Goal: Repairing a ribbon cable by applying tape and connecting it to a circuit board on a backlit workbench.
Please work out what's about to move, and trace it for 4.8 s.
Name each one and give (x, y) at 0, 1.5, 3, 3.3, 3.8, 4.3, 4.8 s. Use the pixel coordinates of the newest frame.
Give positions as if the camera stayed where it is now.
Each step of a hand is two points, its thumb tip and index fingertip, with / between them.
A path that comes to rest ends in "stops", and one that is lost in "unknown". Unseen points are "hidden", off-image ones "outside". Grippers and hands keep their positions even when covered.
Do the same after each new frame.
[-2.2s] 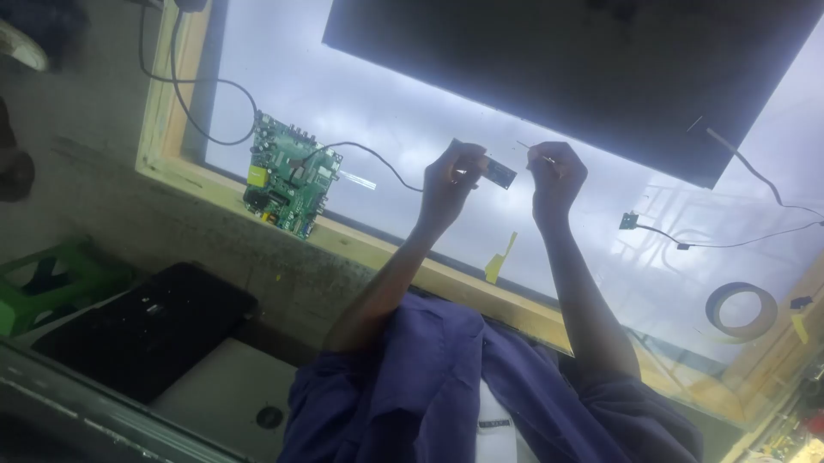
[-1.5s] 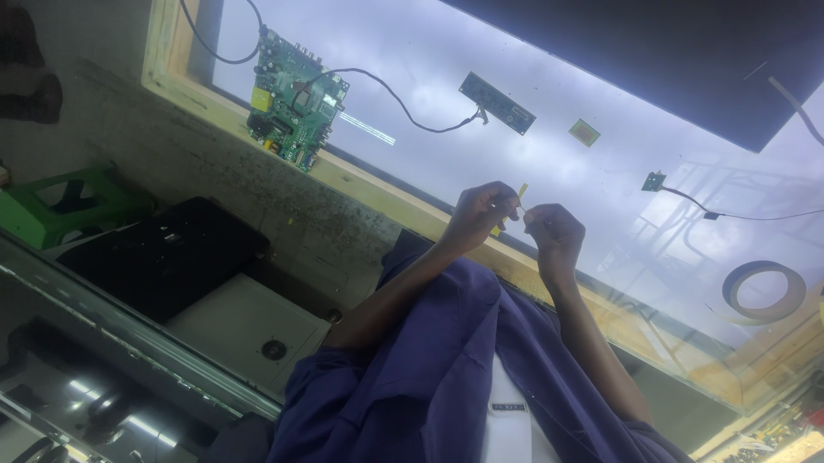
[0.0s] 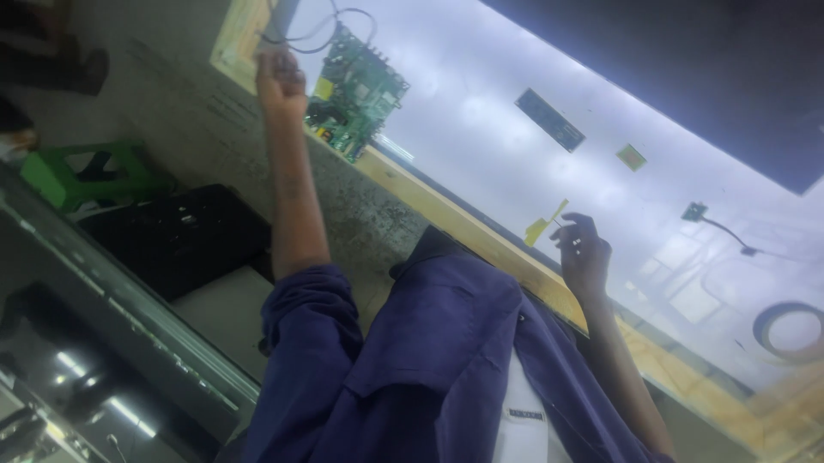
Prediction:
thin needle-like tool: (558, 223) (648, 252) hidden hidden hidden hidden hidden
gray ribbon cable with small end boards: (749, 251) (813, 203) (630, 254) (619, 252) (596, 271) (574, 257) (567, 244)
yellow tape strip: (542, 225) (561, 236) (548, 251) stops
left hand: (262, 48)/(275, 49) (579, 203)/(584, 204) (624, 262)/(613, 262) (615, 256)/(609, 261) (613, 249)/(605, 239) (588, 208)/(597, 228) (569, 229)/(563, 228)
right hand: (571, 232)/(564, 219) (774, 181)/(784, 188) (637, 264)/(633, 274) (609, 259)/(610, 262) (630, 244)/(617, 242) (608, 233)/(604, 227) (587, 225)/(588, 231)

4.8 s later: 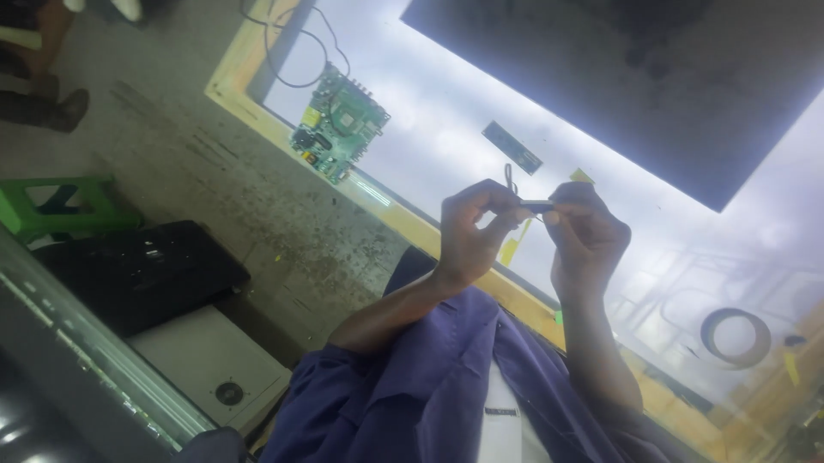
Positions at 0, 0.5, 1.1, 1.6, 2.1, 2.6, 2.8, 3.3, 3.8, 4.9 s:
gray ribbon cable with small end boards: (525, 203) (530, 207) (516, 205) (518, 209) (523, 209) (524, 213) (522, 206) (522, 211) (523, 217) (479, 219)
left hand: (528, 208)/(523, 208) (527, 208)/(526, 201) (518, 205)/(515, 211) (521, 214)/(516, 216) (521, 214)/(516, 217) (520, 217)/(515, 217) (518, 211)/(516, 210) (524, 206)/(520, 203) (519, 196)/(522, 212) (453, 191)/(454, 191)
right hand: (543, 207)/(545, 213) (558, 201)/(549, 218) (542, 210)/(535, 220) (543, 213)/(535, 230) (539, 217)/(532, 233) (539, 217)/(536, 226) (530, 214)/(525, 212) (520, 223)/(523, 226) (520, 230)/(523, 234) (484, 240)/(488, 225)

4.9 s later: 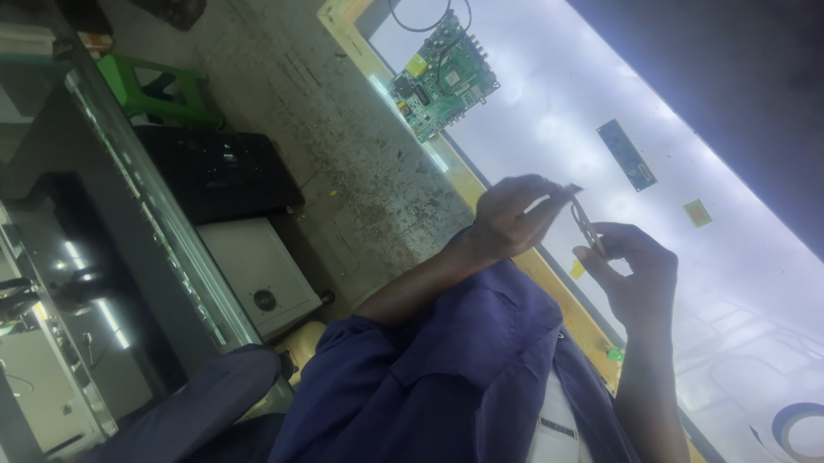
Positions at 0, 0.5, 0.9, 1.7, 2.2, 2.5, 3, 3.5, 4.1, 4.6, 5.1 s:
gray ribbon cable with small end boards: (586, 226) (520, 195) (491, 181) (472, 191) (473, 203) (470, 195) (469, 184) (469, 209) stops
left hand: (571, 189)/(575, 190) (417, 122)/(421, 117) (418, 119)/(420, 116) (417, 111)/(423, 110) (415, 108)/(410, 103) (418, 109)/(422, 107) (395, 92)/(398, 90) (419, 131)/(423, 127) (421, 126)/(424, 128) (419, 132)/(424, 129) (428, 125)/(429, 122)
right hand: (579, 248)/(590, 234) (535, 215)/(532, 199) (501, 192)/(499, 178) (499, 200)/(495, 191) (486, 216)/(484, 215) (481, 209)/(480, 208) (500, 211)/(486, 187) (493, 211)/(482, 193) stops

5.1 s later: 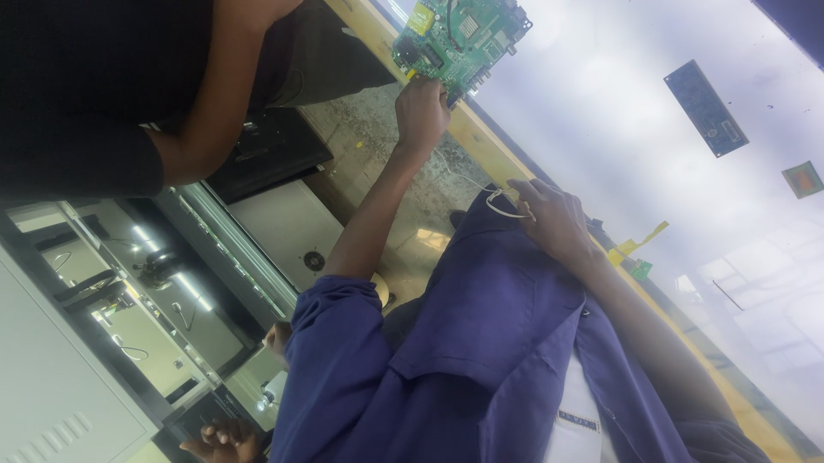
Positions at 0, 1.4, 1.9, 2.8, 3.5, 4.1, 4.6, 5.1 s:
gray ribbon cable with small end boards: (494, 202) (655, 225) (659, 224) (694, 227) (676, 227) (675, 225) (674, 228) (701, 221)
left hand: (441, 97)/(442, 93) (702, 321)/(704, 303) (691, 324)/(697, 312) (703, 336)/(715, 328) (681, 322)/(687, 314) (691, 314)/(681, 305) (699, 317)/(695, 306) (707, 320)/(696, 308)
right hand: (526, 202)/(511, 184) (675, 316)/(688, 301) (684, 320)/(690, 312) (704, 334)/(699, 332) (684, 330)/(688, 319) (694, 329)/(689, 319) (713, 325)/(702, 321) (704, 320)/(697, 317)

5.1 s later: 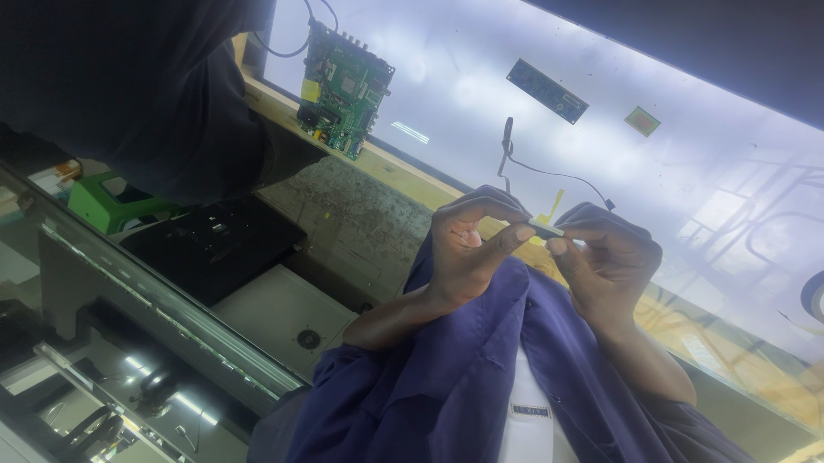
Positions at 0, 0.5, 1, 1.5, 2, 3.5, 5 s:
gray ribbon cable with small end boards: (509, 153) (502, 166) (501, 153) (422, 216) (416, 206) stops
left hand: (536, 227)/(529, 222) (535, 226)/(529, 224) (528, 214)/(524, 202) (328, 152)/(334, 149) (342, 143)/(342, 141) (346, 140)/(344, 144) (334, 151)/(333, 151)
right hand: (553, 234)/(554, 236) (553, 232)/(554, 233) (530, 218)/(526, 217) (482, 181)/(481, 161) (486, 175)/(482, 168) (490, 173)/(487, 168) (494, 175)/(490, 169)

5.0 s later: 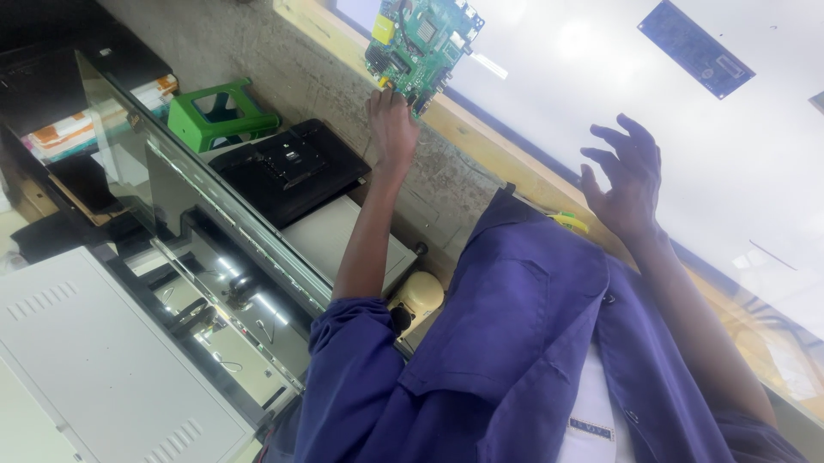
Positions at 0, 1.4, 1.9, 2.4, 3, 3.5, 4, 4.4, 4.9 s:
large green circuit board: (422, 48) (422, 48) (422, 48) (423, 39) (404, 35) (404, 34) (422, 28) (428, 29) (429, 32)
gray ribbon cable with small end boards: (487, 176) (490, 180) (494, 180) (494, 177) (480, 180) (481, 179) (496, 180) (499, 178) (503, 183)
left hand: (407, 109)/(405, 110) (415, 102)/(418, 102) (417, 99)/(416, 99) (411, 101)/(411, 99) (383, 75)/(379, 94) (386, 72)/(384, 91) (402, 92)/(403, 97) (424, 101)/(416, 102) (421, 102)/(420, 107)

